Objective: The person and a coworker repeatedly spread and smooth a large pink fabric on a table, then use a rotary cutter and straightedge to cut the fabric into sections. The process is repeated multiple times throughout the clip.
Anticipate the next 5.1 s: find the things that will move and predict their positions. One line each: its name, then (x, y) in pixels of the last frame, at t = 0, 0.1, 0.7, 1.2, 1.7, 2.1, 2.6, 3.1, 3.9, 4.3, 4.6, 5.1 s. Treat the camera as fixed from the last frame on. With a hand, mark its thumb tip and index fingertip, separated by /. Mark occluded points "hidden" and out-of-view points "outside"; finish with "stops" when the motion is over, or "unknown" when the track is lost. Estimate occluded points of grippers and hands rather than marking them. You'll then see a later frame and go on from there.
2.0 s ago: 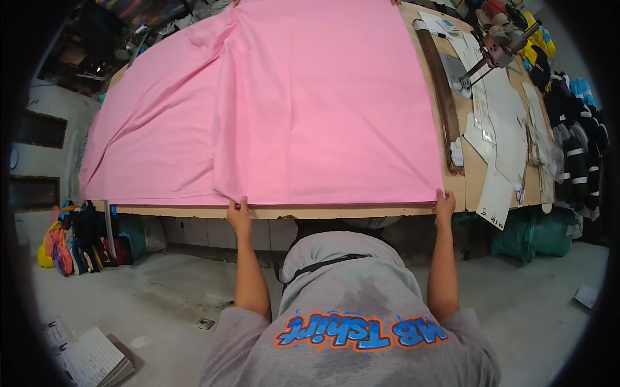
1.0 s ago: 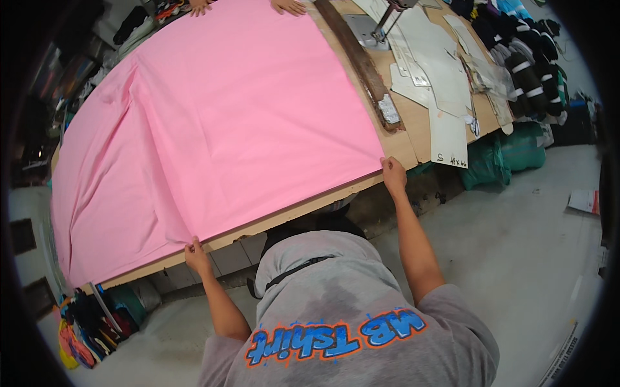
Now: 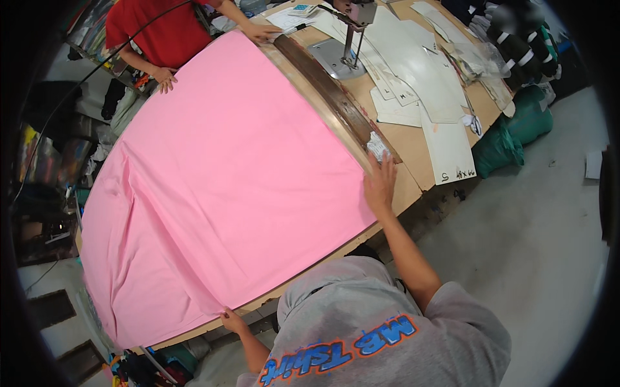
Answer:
pink fabric sheet: (218, 189) (224, 187) (197, 218) (184, 235) (174, 224) (172, 232) (151, 258) (155, 264) (153, 264) (158, 258) (155, 262) (150, 270)
long brown weight bar: (334, 95) (332, 90) (284, 101) (273, 115) stops
left hand: (224, 306)/(228, 313) (221, 306)/(225, 311) (214, 305)/(218, 297) (210, 301)/(218, 297) (182, 308)/(181, 311) (171, 320)/(168, 321) (150, 337)/(146, 334) (139, 333)/(145, 332) (124, 341)/(128, 340) (132, 333)/(137, 330) (137, 329)/(143, 329) (137, 337)/(143, 338)
right hand: (366, 175)/(374, 154) (373, 160)/(381, 135) (334, 167)/(334, 143) (273, 252)/(267, 240) (251, 304)/(242, 291) (238, 303)/(242, 289) (217, 304)/(222, 296) (204, 301)/(210, 300) (194, 315)/(197, 315) (193, 316)/(196, 318) (189, 316)/(192, 320) (191, 318)/(195, 323)

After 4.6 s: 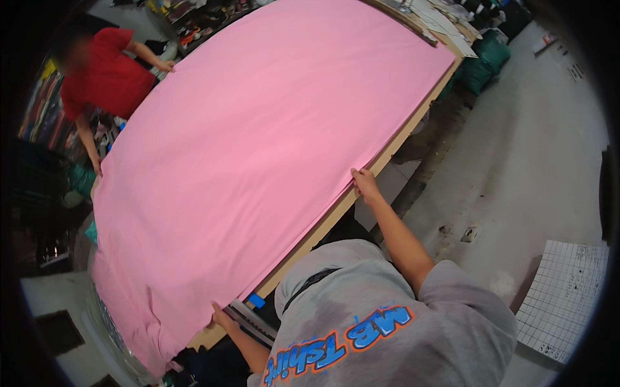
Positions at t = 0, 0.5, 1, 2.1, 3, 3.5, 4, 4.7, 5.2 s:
pink fabric sheet: (262, 150) (252, 162) (245, 170) (278, 133) (253, 132) stops
electric rotary fabric cutter: hidden hidden hidden hidden (108, 110) (108, 110) (108, 110) (234, 313) (89, 137)
left hand: (210, 302)/(218, 300) (211, 316)/(219, 317) (217, 315)/(225, 317) (257, 241)/(238, 237) (320, 270)/(319, 271) (277, 267)/(279, 263) (217, 296)/(209, 297) (232, 333)/(239, 323) (156, 124)/(171, 106)
right hand: (352, 169)/(353, 177) (354, 172)/(358, 181) (357, 170)/(360, 178) (350, 186)/(351, 188) (359, 181)/(361, 195) (359, 177)/(360, 189) (364, 172)/(363, 184) (365, 179)/(367, 182) (367, 182)/(367, 184)

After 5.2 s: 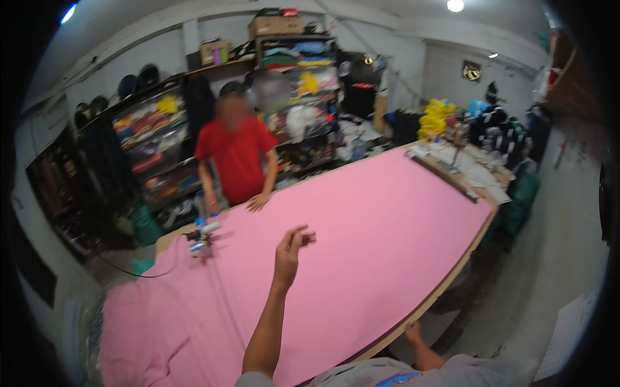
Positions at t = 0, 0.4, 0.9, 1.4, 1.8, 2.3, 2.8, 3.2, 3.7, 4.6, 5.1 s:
pink fabric sheet: (165, 319) (165, 319) (165, 319) (165, 319) (178, 347) (272, 263) (407, 198) (442, 196) (446, 184) (458, 179) (442, 190)
long metal cutter guide rail: (221, 300) (221, 300) (220, 327) outside stops
left hand: (299, 234)/(306, 227) (296, 368)/(294, 361) outside outside (195, 378)/(197, 370) (392, 180)/(393, 180) (468, 176)/(469, 184) (461, 219)/(460, 230) (448, 224)/(441, 231) (468, 206)/(467, 210) (427, 232)/(429, 235)
right hand: (408, 322)/(407, 324) (424, 335)/(426, 333) (296, 342)/(290, 329) (320, 371)/(311, 371) (460, 304)/(462, 304) (461, 322)/(459, 326) (483, 291)/(479, 293) (481, 281)/(478, 282) (459, 215)/(455, 212) (469, 202)/(463, 208) (474, 190)/(469, 191)

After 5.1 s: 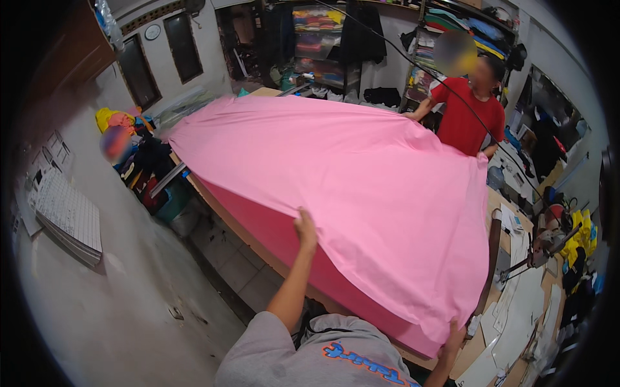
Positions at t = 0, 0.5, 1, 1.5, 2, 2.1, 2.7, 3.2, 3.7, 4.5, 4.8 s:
pink fabric sheet: (339, 184) (335, 189) (364, 212) (375, 224) (369, 226) (366, 227) (365, 230) (358, 224) (362, 226) (363, 219) (363, 219)
left hand: (304, 209)/(313, 222) (340, 239)/(338, 254) (293, 241)/(296, 249) (278, 241)/(278, 243) (281, 252)/(282, 258) (285, 254)/(286, 261) (282, 254)/(282, 262) (283, 257)/(277, 260) (281, 257)/(274, 259) (342, 282)/(339, 267) (343, 282)/(339, 268)
right hand: (455, 317)/(458, 313) (455, 305)/(454, 305) (437, 339)/(434, 338) (450, 340)/(445, 344) (437, 345)/(436, 348) (437, 347)/(435, 350) (437, 350)/(437, 352) (437, 351)/(442, 349) (438, 346)/(444, 344) (456, 336)/(469, 338) (460, 324)/(478, 319)

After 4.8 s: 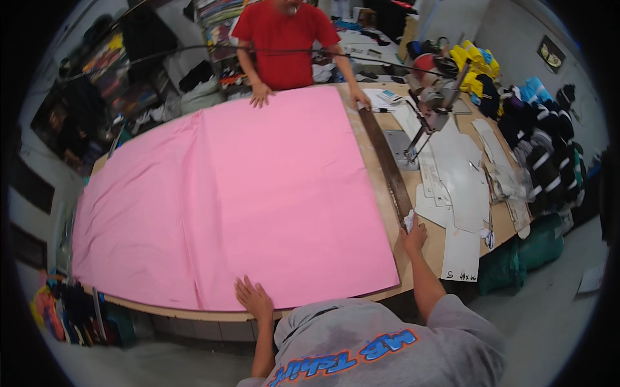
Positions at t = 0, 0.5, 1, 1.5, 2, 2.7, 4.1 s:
pink fabric sheet: (237, 203) (237, 203) (201, 227) (205, 209) (185, 206) (161, 206) (164, 215)
long brown weight bar: (387, 164) (348, 170) (332, 174) stops
left hand: (258, 283)/(245, 275) (256, 282)/(245, 272) (167, 295)/(163, 291) (146, 280)/(143, 281) (143, 284)/(140, 278) (97, 280)/(97, 281) (100, 275)/(102, 281)
right hand: (402, 228)/(416, 211) (368, 239)/(383, 222) (316, 311)/(320, 301) (242, 332)/(243, 324) (186, 308)/(189, 301) (197, 292)/(195, 292) (191, 296)/(199, 300)

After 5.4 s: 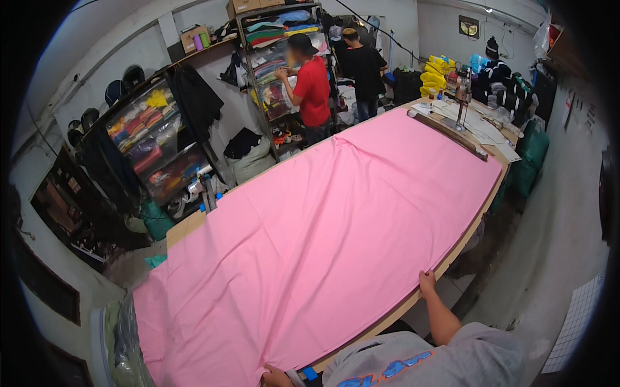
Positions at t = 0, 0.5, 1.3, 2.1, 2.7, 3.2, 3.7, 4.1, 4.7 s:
pink fabric sheet: (315, 247) (338, 238) (344, 238) (340, 257) (337, 253) (341, 254) (335, 255) (329, 248) (332, 236)
left hand: (266, 362)/(270, 371) (262, 362)/(271, 372) (254, 363)/(263, 373) (246, 373)/(253, 383) (256, 372)/(263, 382) (259, 372)/(267, 383) (259, 373)/(266, 384) (259, 373)/(265, 383) (260, 366)/(266, 374)
right hand: (423, 270)/(425, 273) (419, 275)/(421, 277) (419, 284)/(419, 287) (421, 282)/(421, 286) (423, 281)/(424, 284) (434, 266)/(433, 272) (432, 283)/(440, 287) (428, 282)/(432, 287) (429, 279)/(430, 286)

